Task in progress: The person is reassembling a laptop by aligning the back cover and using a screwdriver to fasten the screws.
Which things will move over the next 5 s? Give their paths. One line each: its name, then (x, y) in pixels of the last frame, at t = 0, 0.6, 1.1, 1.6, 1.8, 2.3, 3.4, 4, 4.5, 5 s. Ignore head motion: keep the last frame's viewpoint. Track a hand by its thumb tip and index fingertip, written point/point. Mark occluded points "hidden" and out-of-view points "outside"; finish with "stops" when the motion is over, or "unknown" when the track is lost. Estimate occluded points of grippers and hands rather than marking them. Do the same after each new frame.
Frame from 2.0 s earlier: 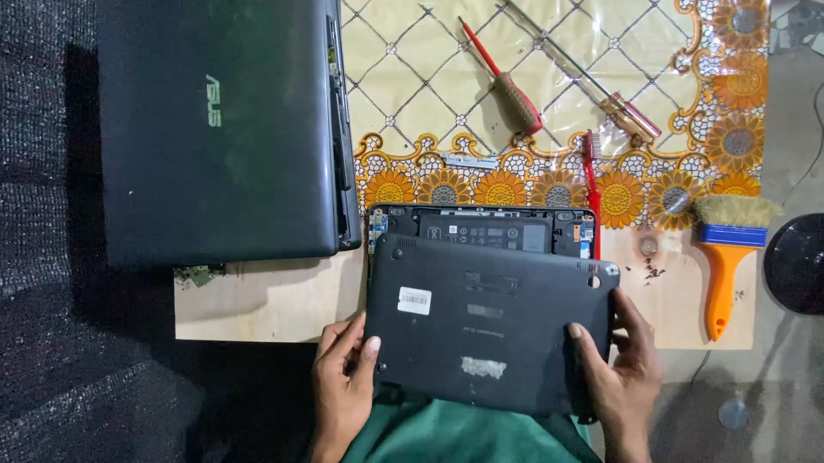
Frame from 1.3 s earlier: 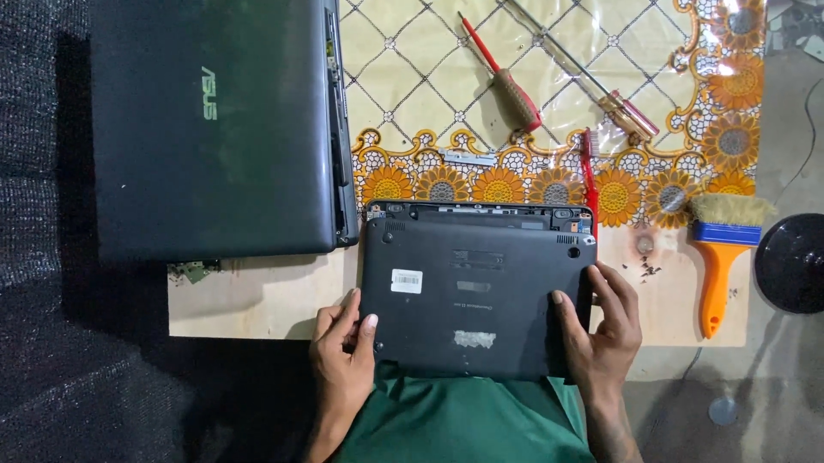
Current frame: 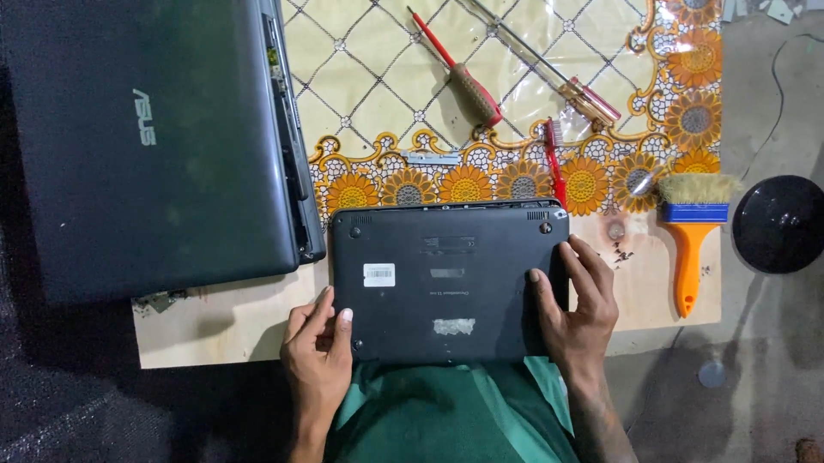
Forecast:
left hand: (345, 316)/(330, 289) (346, 307)/(331, 283) (349, 308)/(331, 282) (347, 307)/(329, 275) (349, 313)/(330, 279) (354, 296)/(334, 262) (345, 334)/(335, 300) (349, 299)/(331, 264) (406, 301)/(365, 260) (453, 328)/(384, 250)
right hand: (537, 274)/(564, 243) (538, 263)/(563, 234) (536, 261)/(560, 230) (531, 268)/(557, 235) (528, 281)/(553, 246) (526, 278)/(547, 247) (430, 234)/(438, 207) (376, 242)/(358, 214) (383, 242)/(368, 212) (483, 245)/(495, 203)

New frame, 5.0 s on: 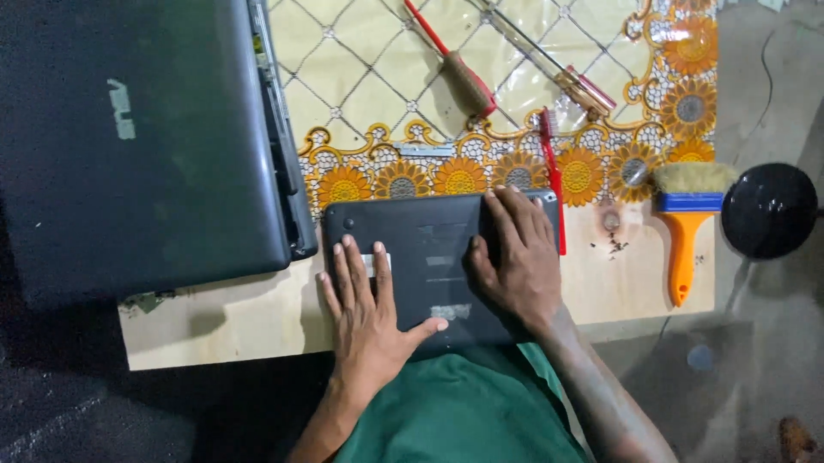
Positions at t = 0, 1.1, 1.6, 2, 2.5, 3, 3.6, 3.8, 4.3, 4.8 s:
black laptop back cover: (442, 274) (441, 268) (451, 275) (466, 272) (462, 271) (457, 271) (447, 269) (449, 263) (452, 262) (440, 262)
left hand: (447, 322)/(376, 244) (408, 325)/(449, 315) (402, 373)/(438, 330) (415, 348)/(442, 314) (412, 337)/(437, 306) (327, 331)/(339, 309) (332, 326)/(326, 308) (341, 328)/(337, 310) (384, 352)/(328, 294) (380, 351)/(339, 310)
right hand: (477, 238)/(488, 194) (558, 336)/(560, 313) (562, 374)/(585, 329) (589, 343)/(611, 310) (592, 327)/(615, 301) (537, 326)/(531, 308) (536, 318)/(527, 310) (530, 320)/(523, 309) (520, 332)/(507, 327) (515, 333)/(510, 323)

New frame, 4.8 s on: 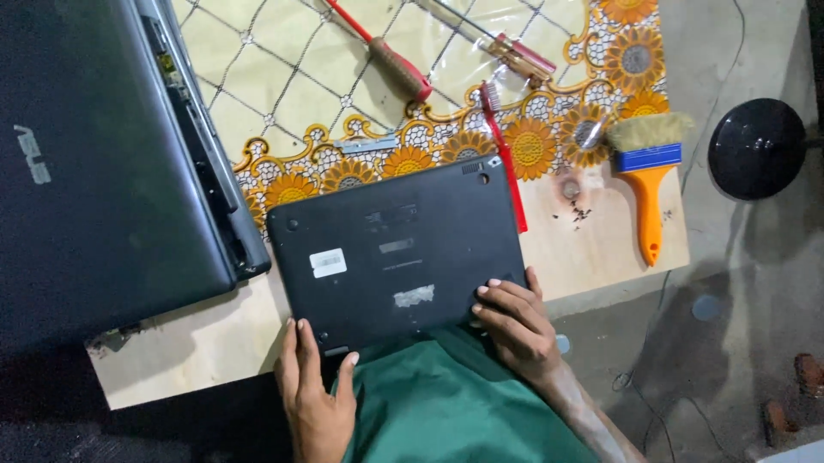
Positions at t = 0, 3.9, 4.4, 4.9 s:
black laptop back cover: (399, 257) (335, 296) (346, 300) (346, 300)
long screwdriver with clear red handle: (497, 42) hidden outside outside
left hand: (352, 356)/(303, 321) (308, 373)/(285, 357) outside outside

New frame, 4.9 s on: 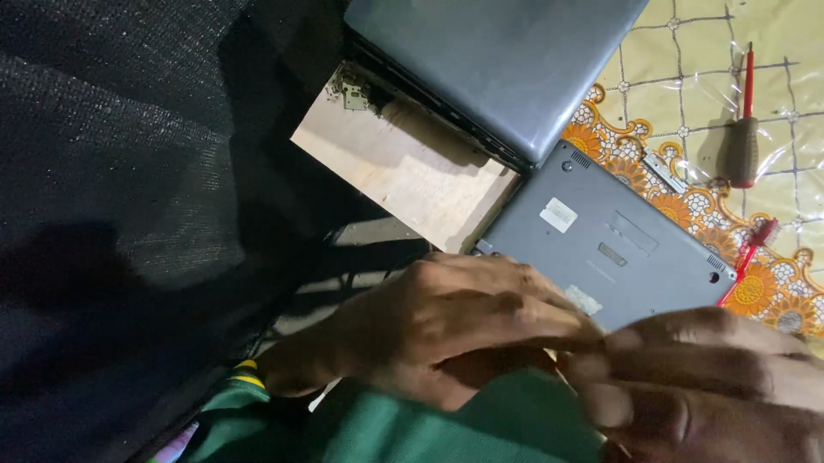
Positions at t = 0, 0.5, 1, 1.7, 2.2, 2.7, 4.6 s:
long screwdriver with clear red handle: (566, 367) (579, 386) (611, 377) (603, 388) (618, 369) (617, 407) outside
left hand: (517, 386)/(586, 336) (557, 400)/(606, 353) (567, 403)/(594, 342) (582, 371)/(583, 345) (601, 398)/(626, 352) (584, 400)/(598, 364) (483, 264)/(477, 244)
right hand: (600, 452)/(600, 417) outside/(604, 402) (544, 266)/(576, 290) (600, 454)/(592, 385) outside/(612, 415) (586, 447)/(594, 410) outside

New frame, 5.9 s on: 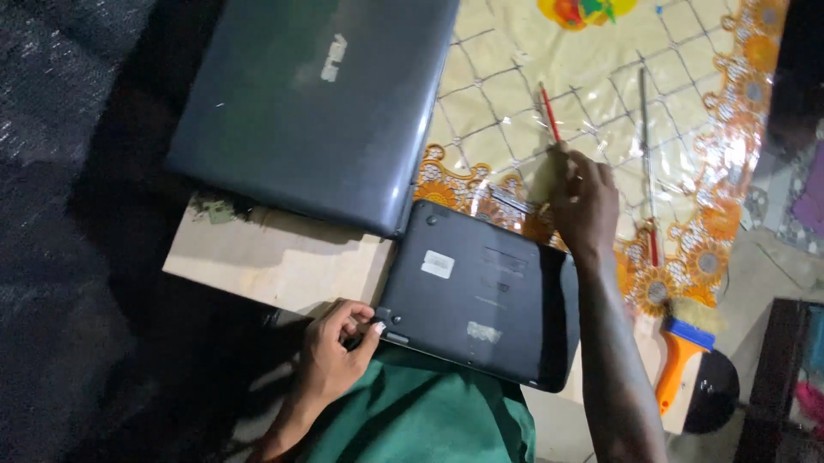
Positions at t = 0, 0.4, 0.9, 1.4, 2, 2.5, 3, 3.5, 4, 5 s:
red screwdriver with tan grip: (559, 154) (592, 263) (389, 370) (377, 370) (338, 367) (362, 374) (373, 378) (429, 406) outside outside
left hand: (374, 326)/(372, 320) (372, 340)/(367, 311) (382, 340)/(353, 306) (378, 341)/(351, 302) (380, 366)/(325, 314) (311, 375)/(309, 333) (281, 359)/(271, 321) (345, 338)/(359, 313) (451, 315)/(462, 300) (619, 323)/(621, 329)
right hand: (557, 171)/(566, 152) (577, 273)/(615, 249) (409, 406)/(407, 371) (396, 409)/(384, 373) (374, 420)/(365, 401) (401, 439)/(410, 390) (406, 429)/(404, 411) (454, 458)/(487, 455) (675, 438)/(651, 423) outside/(687, 443)

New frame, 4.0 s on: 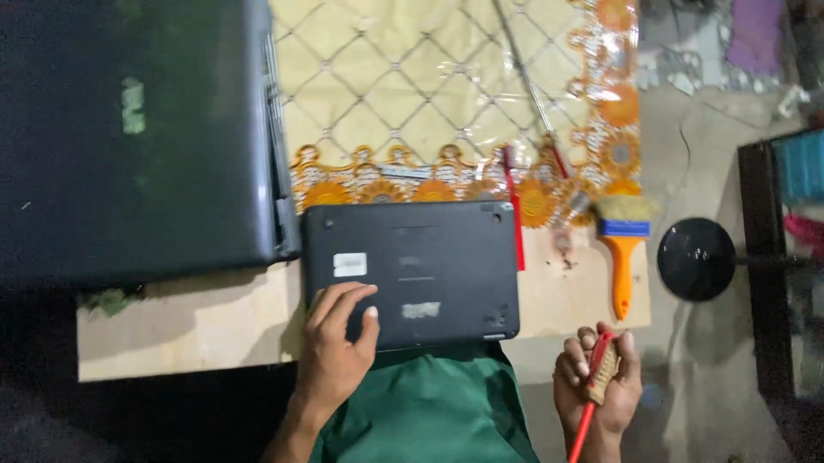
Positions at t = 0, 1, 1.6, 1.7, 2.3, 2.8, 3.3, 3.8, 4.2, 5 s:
red screwdriver with tan grip: (596, 383) (625, 391) (648, 355) (632, 363) (616, 380) (596, 380) (616, 394) (595, 399) (586, 393) (573, 380)
tiny black screw: hidden hidden hidden hidden (489, 330) (489, 326) (528, 335) hidden hidden hidden
left hand: (368, 308)/(375, 289) (556, 242)/(560, 247) (511, 314)/(504, 313) (495, 327)/(486, 320) (478, 331)/(477, 322) (487, 332)/(483, 324) (523, 337)/(531, 334) (521, 337)/(531, 335) (512, 329)/(539, 318) (498, 325)/(530, 307)
right hand: (628, 335)/(601, 329) (666, 368)/(640, 335) (716, 379)/(727, 356) (696, 394)/(721, 366) (680, 425)/(715, 401) (670, 386)/(587, 357) (675, 415)/(619, 376) (650, 419)/(593, 382) (587, 404)/(599, 386) (609, 419)/(598, 374)

